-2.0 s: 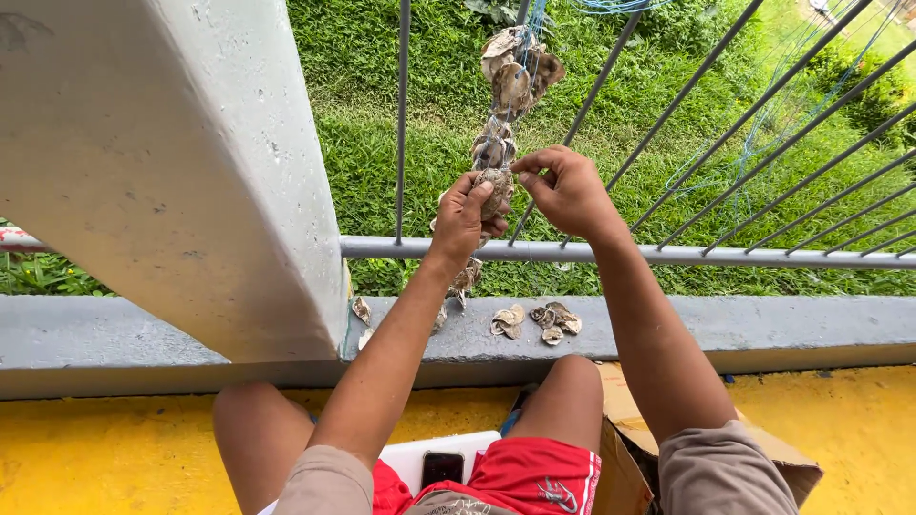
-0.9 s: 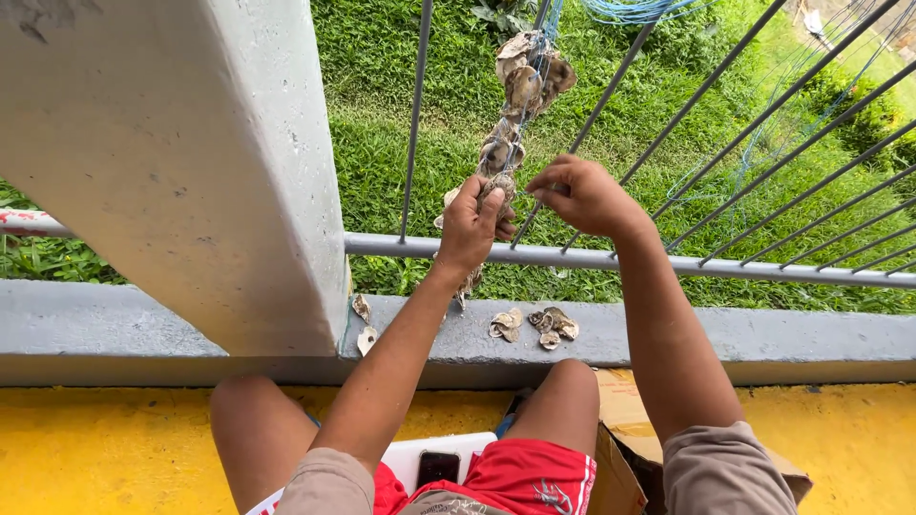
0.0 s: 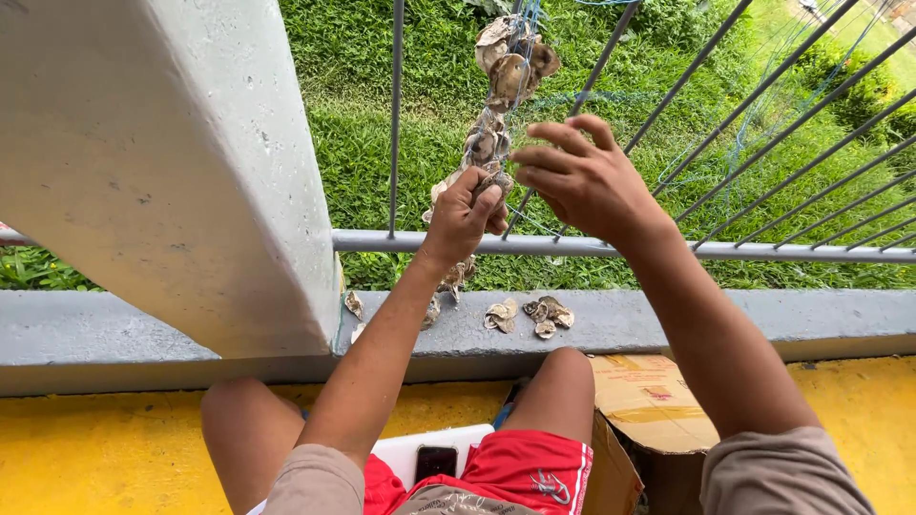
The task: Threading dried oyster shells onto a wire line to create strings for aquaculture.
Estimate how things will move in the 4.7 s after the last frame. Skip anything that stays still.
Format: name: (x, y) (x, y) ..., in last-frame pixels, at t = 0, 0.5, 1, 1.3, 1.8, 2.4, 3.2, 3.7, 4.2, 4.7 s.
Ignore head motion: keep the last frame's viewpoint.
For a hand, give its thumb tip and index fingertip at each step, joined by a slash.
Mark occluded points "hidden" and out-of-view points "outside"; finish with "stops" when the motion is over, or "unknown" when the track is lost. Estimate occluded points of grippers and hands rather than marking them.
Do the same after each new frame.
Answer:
thin blue line: (580, 97) (586, 108) (604, 125) (593, 135) (531, 152) (566, 167) (573, 108) (524, 280) (525, 164) (517, 184)
left hand: (497, 184)/(497, 195) (505, 194)/(502, 203) (506, 192)/(502, 200) (507, 191)/(497, 201) (502, 190)/(501, 202) (508, 186)/(504, 197) (509, 189)/(504, 195) (496, 191)/(483, 195) (511, 202)/(501, 198) (501, 195)/(495, 191)
right hand: (529, 184)/(516, 178) (512, 193)/(513, 176) (508, 181)/(504, 175) (505, 182)/(512, 176) (507, 191)/(512, 181) (513, 187)/(507, 175) (534, 170)/(532, 171) (592, 497)/(594, 501) (646, 342)/(635, 321) (512, 189)/(508, 201)

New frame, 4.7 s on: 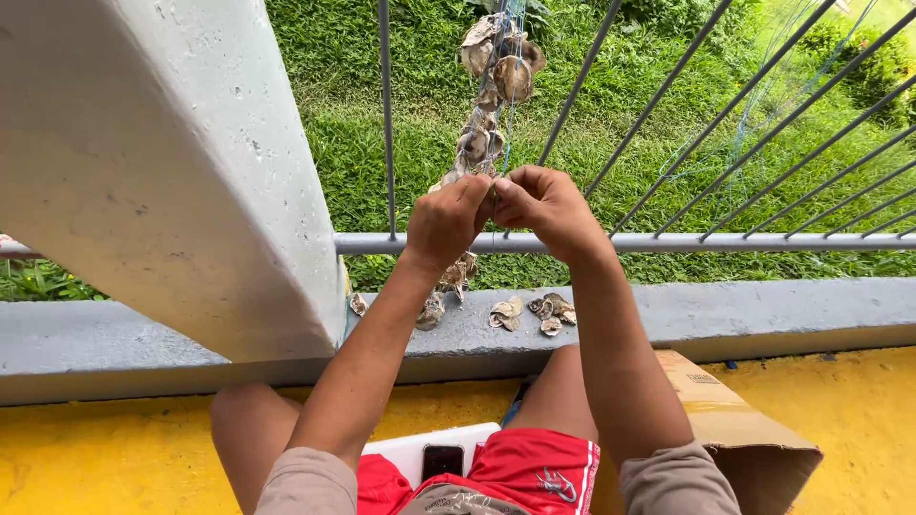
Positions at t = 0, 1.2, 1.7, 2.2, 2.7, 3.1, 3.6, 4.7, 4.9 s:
dried oyster shell: (490, 193) (488, 194) (487, 205) (489, 206) (485, 208) (520, 149) stops
thin blue line: (505, 179) (498, 239) (492, 250) (495, 253) (493, 253) (488, 309) (495, 353) (579, 381) (588, 389)
dried oyster shell: (358, 305) (358, 305) (358, 305) (358, 305) (358, 305) (358, 305) (358, 305) (358, 305) (379, 305)
left hand: (490, 191)/(483, 187) (492, 201)/(482, 200) (490, 208)/(487, 207) (490, 215)/(495, 197) (490, 220)/(489, 196) (489, 288)/(494, 285) (472, 343)/(479, 344) (396, 329)/(400, 307) (380, 312)/(365, 298)
right hand: (500, 184)/(497, 197) (496, 280)/(491, 276) (484, 276)/(481, 274) (492, 270)/(491, 266) (490, 267)/(485, 262) (481, 334)/(474, 333) (507, 362)/(509, 362) (546, 412)/(549, 406) (555, 419)/(555, 410)

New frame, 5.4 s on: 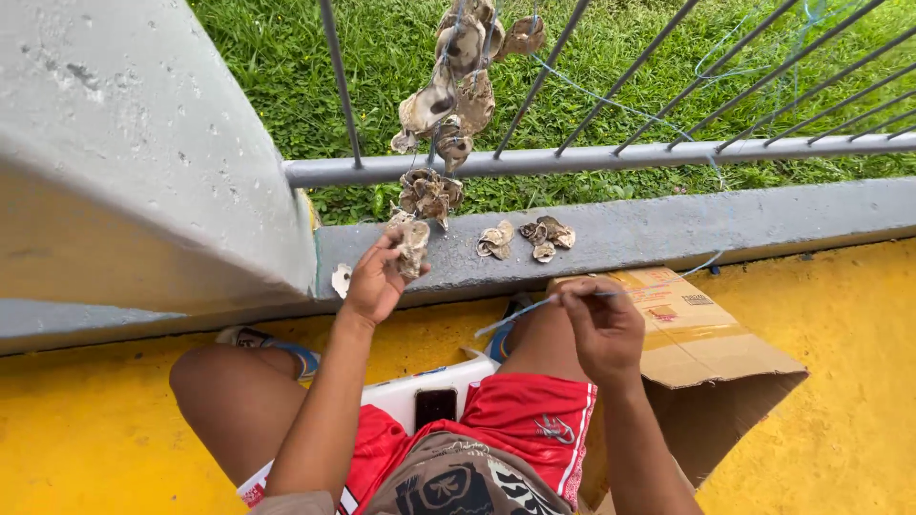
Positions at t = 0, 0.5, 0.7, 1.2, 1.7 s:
thin blue line: (687, 150) (732, 188) (730, 203) (744, 195) (737, 191)
dried oyster shell: (411, 249) (449, 290) (448, 295) (433, 303) (434, 300)
left hand: (394, 251)/(405, 230) (432, 281)/(434, 263) (441, 283)/(432, 268) stops
right hand: (570, 302)/(578, 294) (558, 302)/(560, 306) (550, 310)/(548, 317) (561, 281)/(559, 287) (554, 279)/(554, 288)

